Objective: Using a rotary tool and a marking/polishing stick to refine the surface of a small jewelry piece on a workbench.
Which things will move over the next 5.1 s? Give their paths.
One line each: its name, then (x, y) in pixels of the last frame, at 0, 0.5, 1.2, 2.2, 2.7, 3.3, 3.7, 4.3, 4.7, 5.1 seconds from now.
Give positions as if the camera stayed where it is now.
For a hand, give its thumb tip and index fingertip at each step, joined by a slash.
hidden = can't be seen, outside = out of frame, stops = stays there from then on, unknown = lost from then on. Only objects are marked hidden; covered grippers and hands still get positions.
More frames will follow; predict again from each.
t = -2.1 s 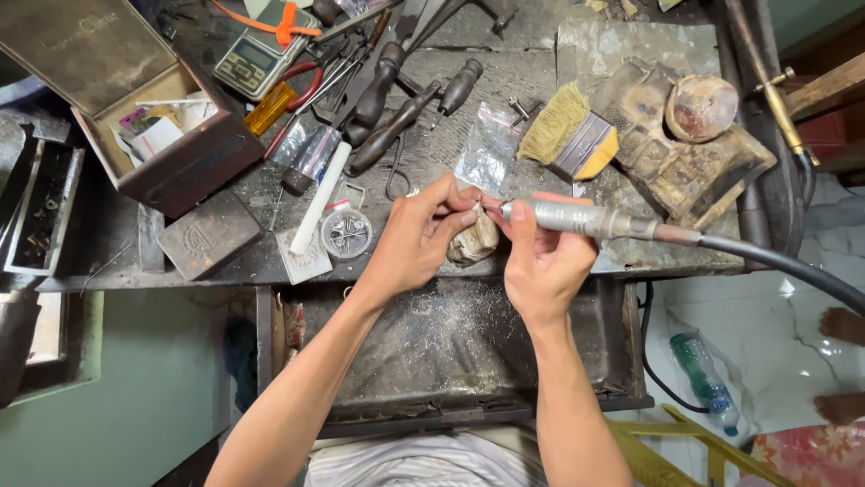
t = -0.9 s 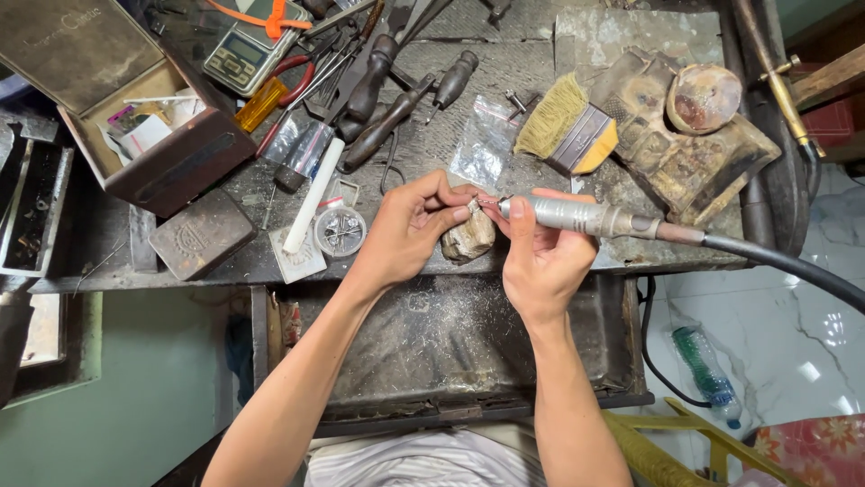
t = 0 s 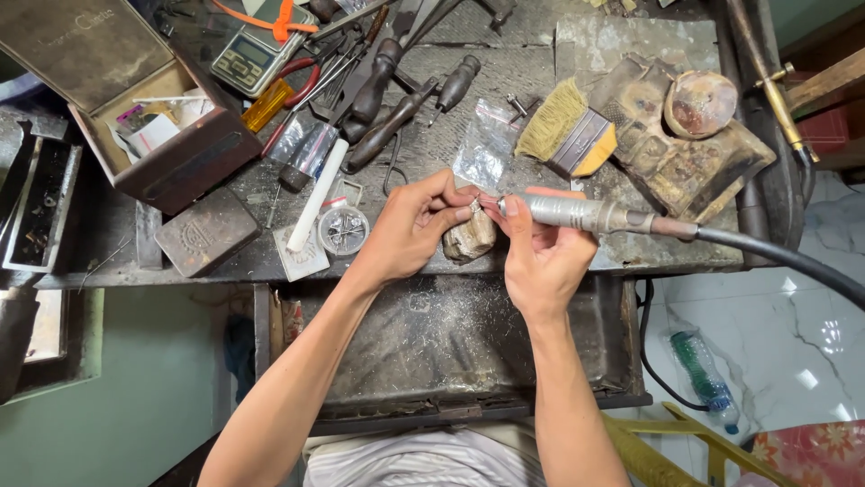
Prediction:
silver rotary tool handpiece: (577, 214) (580, 209) (581, 205) (579, 207) (579, 210) (582, 217) (580, 214) (578, 211) (576, 214) (598, 225)
right hand: (512, 198)/(522, 192) (514, 194)/(519, 191) (519, 192)/(521, 190) (514, 192)/(516, 190) (512, 197)/(517, 192) (522, 199)/(522, 197) (518, 197)/(521, 195) (509, 198)/(514, 195) (507, 197)/(515, 192) (542, 203)/(544, 193)

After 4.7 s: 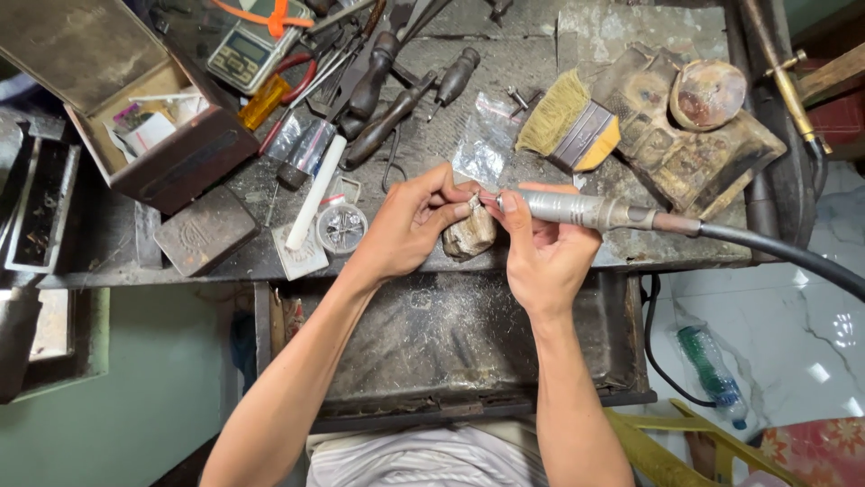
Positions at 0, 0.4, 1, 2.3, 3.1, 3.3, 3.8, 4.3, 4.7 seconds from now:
silver rotary tool handpiece: (576, 210) (599, 221) (604, 226) (559, 249) (592, 235) (595, 231) (592, 223) stops
white wax stick: (316, 192) (316, 192) (316, 192) (444, 225) (269, 196) stops
small silver ring: (474, 202) (472, 201) (429, 212) (429, 212) (446, 200) (450, 198) (479, 203) stops
left hand: (471, 207)/(461, 210) (467, 210)/(461, 201) (380, 198)/(371, 191) (440, 255)/(433, 254) (425, 233)/(451, 203) (455, 208)/(470, 180) (472, 206)/(476, 200) (477, 208)/(472, 206) (477, 206)/(472, 206)
right hand: (506, 193)/(514, 188) (541, 199)/(544, 188) (556, 201)/(578, 188) (497, 240)/(519, 228) (557, 221)/(576, 207) (568, 216)/(570, 200) (546, 207)/(545, 195) (541, 206)/(539, 197) (532, 207)/(536, 199)

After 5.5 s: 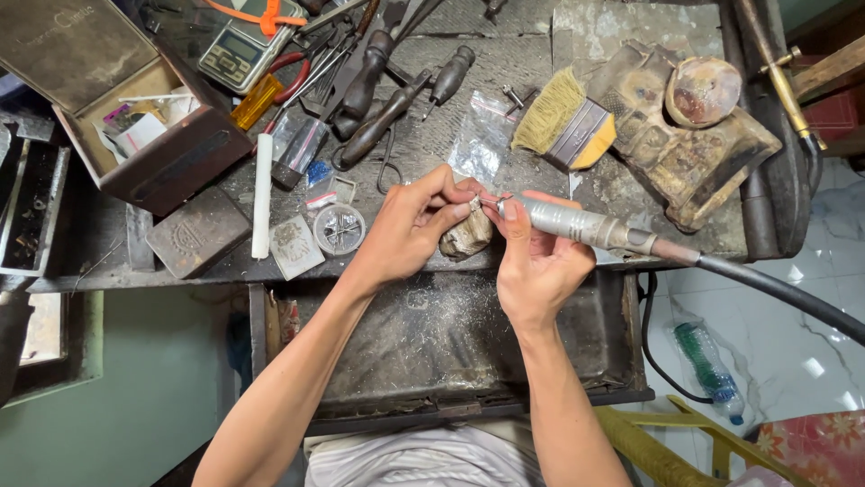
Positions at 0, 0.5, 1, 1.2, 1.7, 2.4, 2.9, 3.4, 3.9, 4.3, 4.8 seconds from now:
right hand: (510, 206)/(521, 197) (524, 205)/(528, 196) (510, 206)/(525, 201) (504, 210)/(521, 201) (519, 205)/(526, 199) (500, 205)/(517, 196) (499, 203)/(516, 194) (539, 204)/(569, 192) (519, 204)/(526, 192) (498, 203)/(516, 195) (510, 201)/(521, 194)

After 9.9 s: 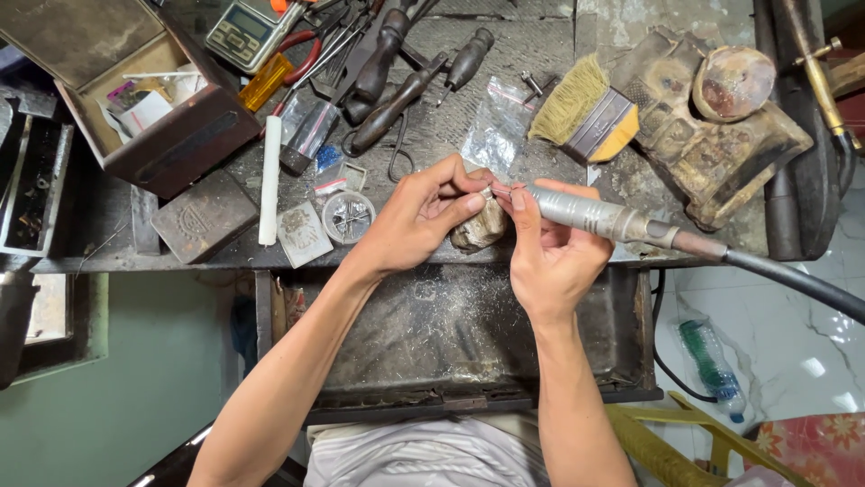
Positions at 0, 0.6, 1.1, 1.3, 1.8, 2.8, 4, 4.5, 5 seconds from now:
silver rotary tool handpiece: (593, 216) (595, 230) (585, 227) (584, 226) (587, 220) (595, 197) (636, 228) (636, 232) (622, 234)
small silver ring: (487, 193) (486, 193) (485, 192) (485, 192) (486, 192) (486, 193) (470, 188) (426, 197) (426, 197)
left hand: (481, 200)/(478, 198) (482, 199)/(479, 194) (485, 201)/(482, 198) (483, 199)/(480, 198) (483, 200)/(481, 196) (481, 200)/(479, 195) (479, 203)/(470, 174) (426, 232)/(437, 207) (275, 195)/(244, 182)
right hand: (524, 192)/(540, 184) (535, 201)/(558, 186) (514, 198)/(536, 190) (511, 194)/(532, 187) (510, 193)/(528, 188) (518, 182)/(530, 177) (564, 199)/(571, 189) (572, 204)/(577, 193) (559, 207)/(570, 192)

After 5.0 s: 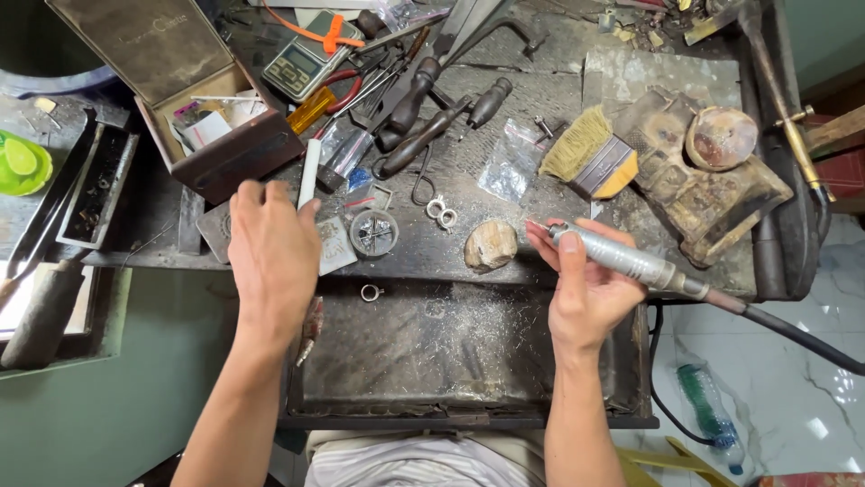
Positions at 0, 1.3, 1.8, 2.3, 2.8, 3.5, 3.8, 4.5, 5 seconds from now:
silver rotary tool handpiece: (624, 260) (616, 261) (618, 251) (608, 249) (605, 250) (597, 243) (599, 233) (602, 233) (605, 236)
small silver ring: (447, 219) (447, 219) (493, 215) (505, 219) stops
left hand: (311, 208)/(284, 195) (332, 195)/(319, 158) (494, 223)/(507, 194) (501, 225)/(507, 211) (496, 223)/(504, 212) (506, 229)/(499, 222) (503, 228)/(501, 221) (504, 230)/(501, 221) (498, 225)/(499, 217)
right hand: (569, 233)/(578, 221) (561, 239)/(617, 233) (586, 235)/(603, 224) (567, 233)/(572, 222) (559, 230)/(565, 221) (542, 225)/(557, 217) (537, 216)/(548, 213) (541, 217)/(548, 215) (552, 219)/(557, 215)

